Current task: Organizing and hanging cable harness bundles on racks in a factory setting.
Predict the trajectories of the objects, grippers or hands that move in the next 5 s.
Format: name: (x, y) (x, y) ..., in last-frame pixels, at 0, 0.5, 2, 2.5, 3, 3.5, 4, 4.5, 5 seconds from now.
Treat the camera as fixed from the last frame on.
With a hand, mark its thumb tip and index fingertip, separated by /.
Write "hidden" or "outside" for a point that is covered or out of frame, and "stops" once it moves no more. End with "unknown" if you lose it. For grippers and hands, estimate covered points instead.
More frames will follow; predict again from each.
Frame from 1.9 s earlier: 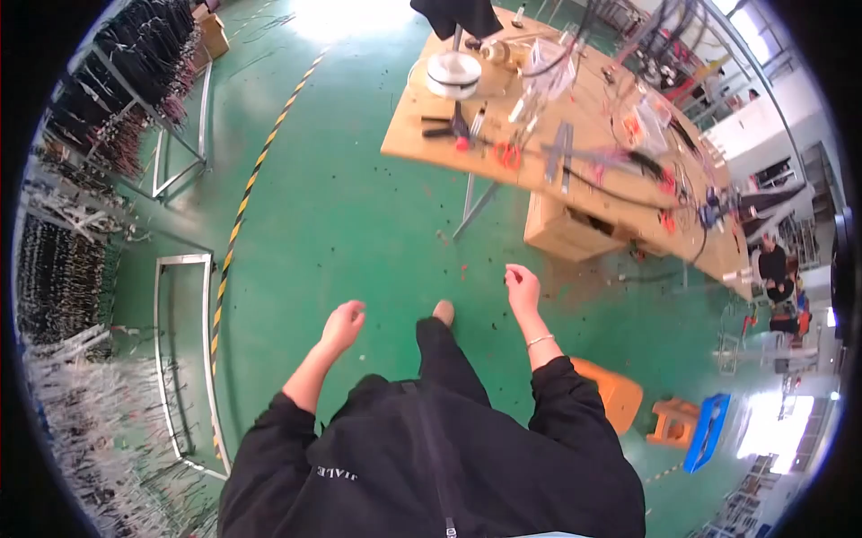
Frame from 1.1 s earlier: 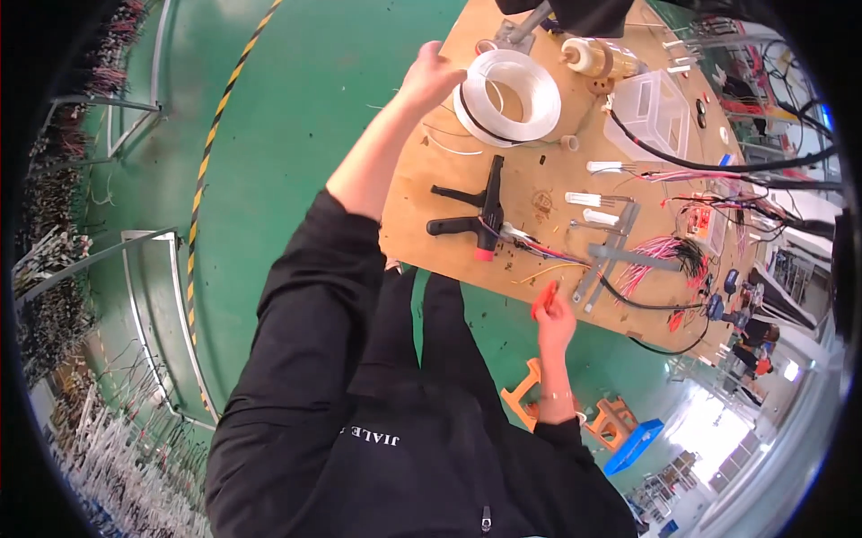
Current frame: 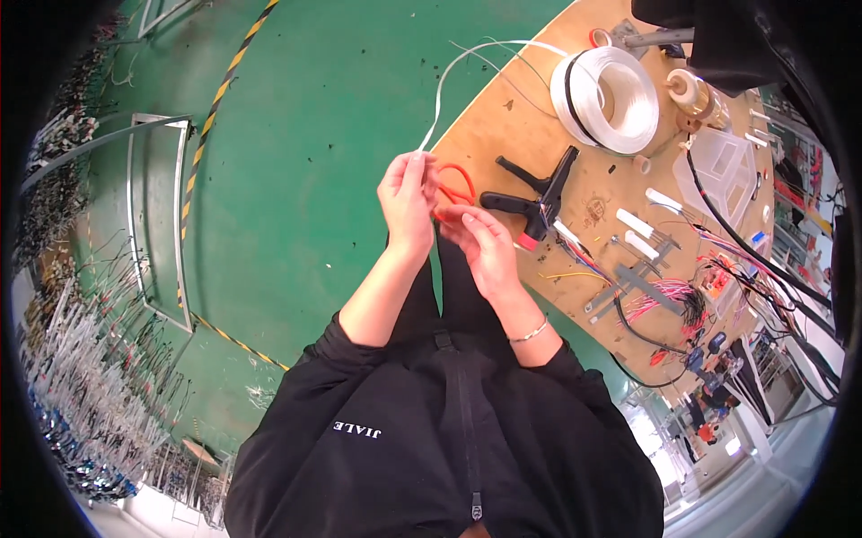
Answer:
red-handled scissors: (451, 192) (457, 251) (484, 244) (599, 265) (586, 243) (551, 163) (537, 126) (531, 122) (588, 224)
cut white plastic straps: (424, 145) (500, 290) (328, 195) (633, 80) (615, 86) (456, 37) (391, 92) (377, 99) (529, 49)
left hand: (419, 156)/(436, 161) (492, 323)/(498, 312) (329, 206)/(337, 207) (629, 73)/(649, 70) (603, 94)/(594, 85) (479, 35)/(476, 49) (397, 97)/(399, 108) (389, 102)/(391, 114) (570, 60)/(552, 55)
right hand: (469, 215)/(452, 208) (468, 248)/(454, 259) (469, 245)/(479, 258) (615, 266)/(569, 283) (598, 241)/(563, 260) (560, 149)/(531, 178) (536, 116)/(512, 142) (531, 115)/(513, 149) (596, 219)/(564, 235)

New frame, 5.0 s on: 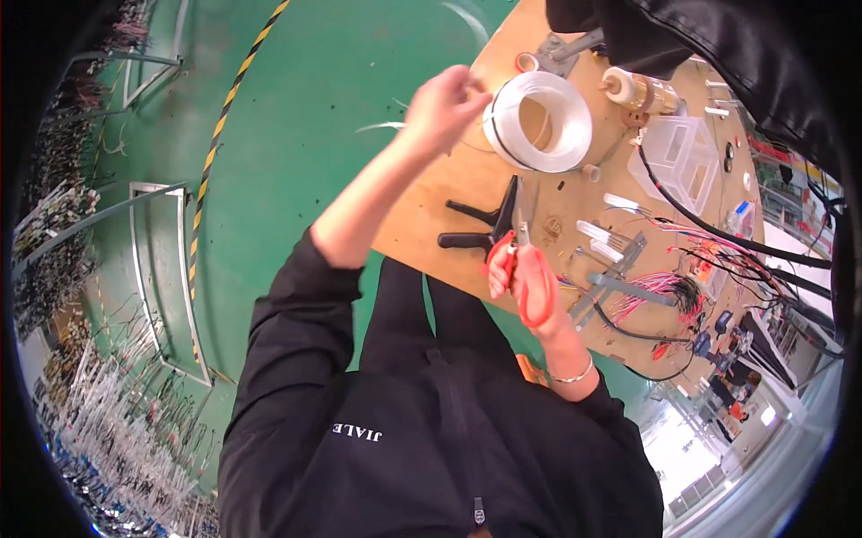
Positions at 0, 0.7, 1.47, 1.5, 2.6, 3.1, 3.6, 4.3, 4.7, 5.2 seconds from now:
red-handled scissors: (521, 250) (495, 210) (454, 194) (454, 194) (468, 203) (459, 182) (475, 248) hidden hidden hidden
cut white plastic straps: (451, 97) (340, 135) (284, 201) (283, 201) (269, 221) (275, 316) (263, 402) (254, 483) (241, 502) (189, 491)
left hand: (489, 97)/(474, 96) (361, 132)/(357, 137) (293, 193)/(291, 199) (293, 193)/(291, 199) (273, 215)/(276, 220) (276, 313)/(279, 315) (266, 399)/(270, 394) (256, 486)/(256, 481) (247, 504)/(246, 500) (199, 495)/(199, 492)
right hand: (525, 245)/(502, 264) (503, 198)/(479, 227) (452, 186)/(439, 215) (453, 184)/(439, 212) (453, 214)/(464, 222) (464, 201)/(463, 196) (533, 230)/(538, 214) (247, 484)/(256, 480) (240, 506)/(246, 504) (190, 493)/(192, 492)

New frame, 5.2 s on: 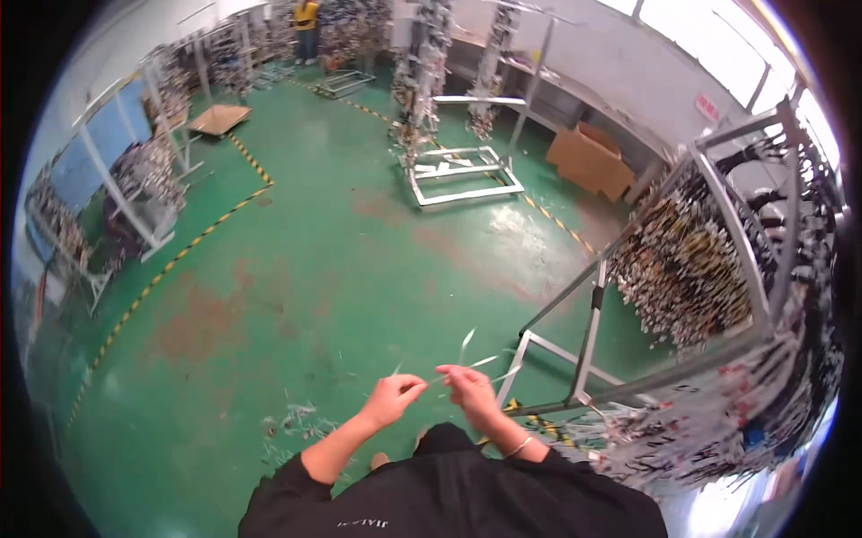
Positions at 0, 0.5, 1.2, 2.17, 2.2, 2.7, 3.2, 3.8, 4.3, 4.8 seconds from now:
cut white plastic straps: (458, 371) (506, 211) (587, 167) (571, 107) (570, 104) (520, 63) (486, 58) (482, 36) stops
black cable harness bundle with white labels: (494, 65) (494, 65) (494, 65) (494, 65) (494, 65) (494, 65) (494, 65) (462, 63) (467, 62) (474, 60)
left hand: (422, 386)/(422, 386) (435, 221)/(434, 226) (549, 149)/(545, 151) (532, 101)/(528, 99) (528, 99)/(526, 98) (519, 108)/(518, 111) (515, 95)/(512, 97) (499, 44)/(497, 41) stops
right hand: (452, 370)/(440, 369) (508, 204)/(503, 206) (597, 171)/(595, 171) (571, 107)/(568, 107) (569, 103)/(566, 104) (520, 63)/(518, 63) (482, 52)/(480, 53) (486, 37)/(485, 39) stops

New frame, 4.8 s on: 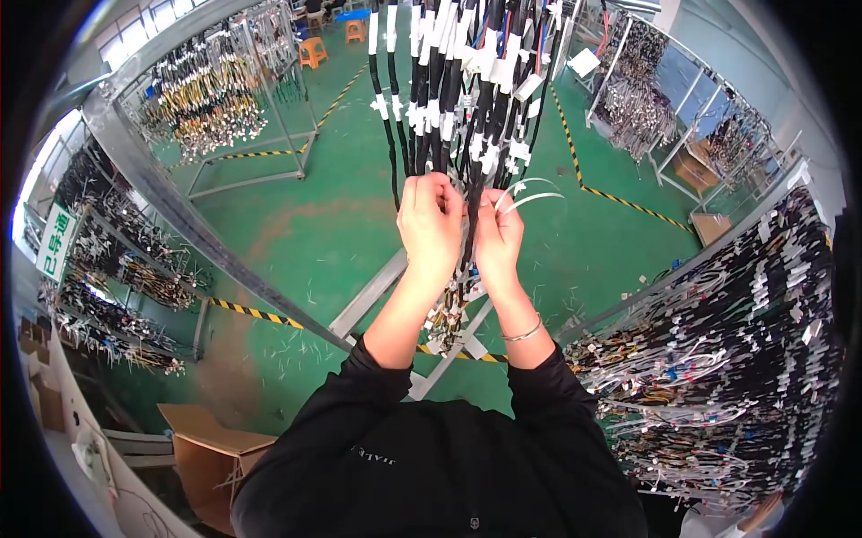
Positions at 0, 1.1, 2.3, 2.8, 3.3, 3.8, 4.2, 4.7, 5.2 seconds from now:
cut white plastic straps: (512, 202) (548, 301) (667, 478) (633, 476) (579, 347) (502, 181) (522, 186) (519, 186) (521, 166)
black cable harness bundle with white labels: (458, 168) (428, 167) (526, 282) (526, 282) (457, 234) (441, 178) (447, 159) (462, 175) (464, 166)
left hand: (455, 188)/(442, 181) (404, 158)/(389, 142) (687, 441)/(704, 431) (655, 452)/(672, 440) (443, 283)/(442, 267) (403, 217)/(407, 200) (435, 184)/(425, 171) (460, 214)/(452, 208) (448, 194)/(444, 180)
right hand: (485, 198)/(475, 201) (537, 319)/(536, 318) (673, 472)/(666, 473) (628, 473)/(622, 475) (567, 342)/(567, 333) (454, 190)/(462, 179) (461, 194)/(468, 180) (463, 194)/(474, 206) (462, 185)/(467, 175)

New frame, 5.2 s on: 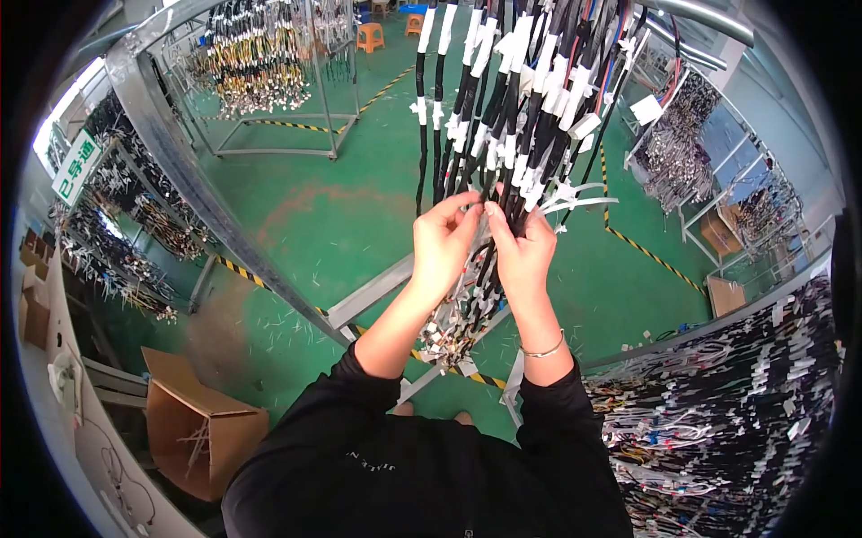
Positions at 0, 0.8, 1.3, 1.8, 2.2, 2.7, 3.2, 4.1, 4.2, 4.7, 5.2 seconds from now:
cut white plastic straps: (556, 203) (555, 193) (554, 186) (548, 182) (545, 171) (546, 166) (531, 193) (530, 211) (533, 204) (506, 271) (493, 305)
black cable harness bundle with white labels: (498, 188) (496, 186) (497, 184) (495, 187) (485, 189) (481, 195) (479, 202) (412, 208) (396, 208) (424, 235) (427, 235)
left hand: (476, 214)/(475, 199) (475, 208)/(466, 193) (467, 184)/(468, 170) (456, 173)/(448, 163) (428, 137)/(424, 124) (434, 161)/(449, 152) (507, 223)/(486, 171) (452, 219)/(431, 198) (435, 229)/(429, 205) (450, 215)/(461, 211) (451, 210)/(464, 207)
right hand: (493, 209)/(500, 200) (484, 199)/(494, 197) (474, 194)/(486, 185) (470, 198)/(480, 185) (460, 191)/(468, 182) (459, 193)/(463, 182) (475, 245)/(485, 188) (528, 231)/(530, 211) (533, 225)/(531, 204) (513, 267)/(491, 254) (495, 292)/(473, 278)

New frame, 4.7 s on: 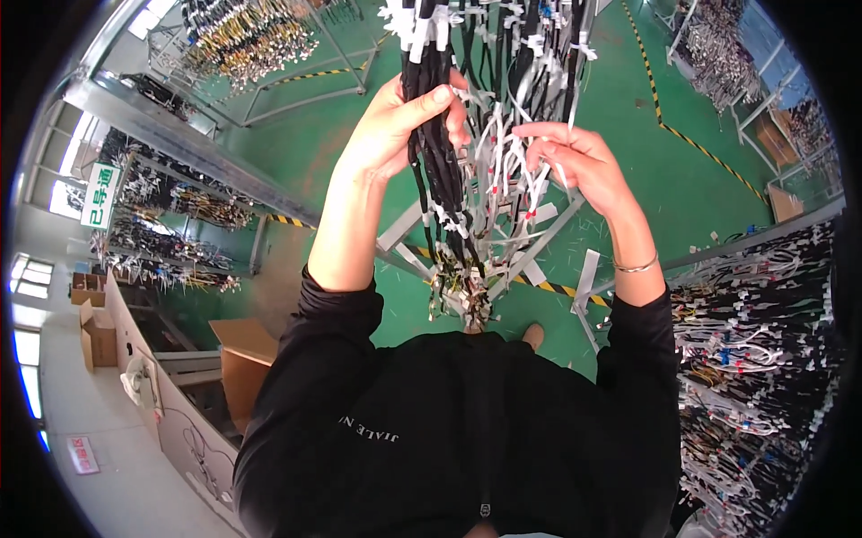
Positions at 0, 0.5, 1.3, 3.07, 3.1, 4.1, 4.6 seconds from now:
cut white plastic straps: (539, 151) (532, 191) (488, 180) (592, 186) (588, 189) (515, 133) (499, 146)
black cable harness bundle with white labels: (431, 121) (436, 121) (436, 118) (472, 102) (471, 104) (449, 95) (457, 93)
left hand: (445, 88)/(463, 86) (442, 81)/(467, 82) (407, 82)/(454, 82) (440, 76)/(469, 79) (442, 75)/(472, 79) (417, 134)/(416, 123) (444, 136)/(436, 111)
right hand: (546, 144)/(519, 133) (531, 176)/(503, 163) (486, 174)/(472, 166) (629, 184)/(599, 223) (583, 176)/(558, 216) (459, 110)/(460, 86) (444, 143)/(443, 137)

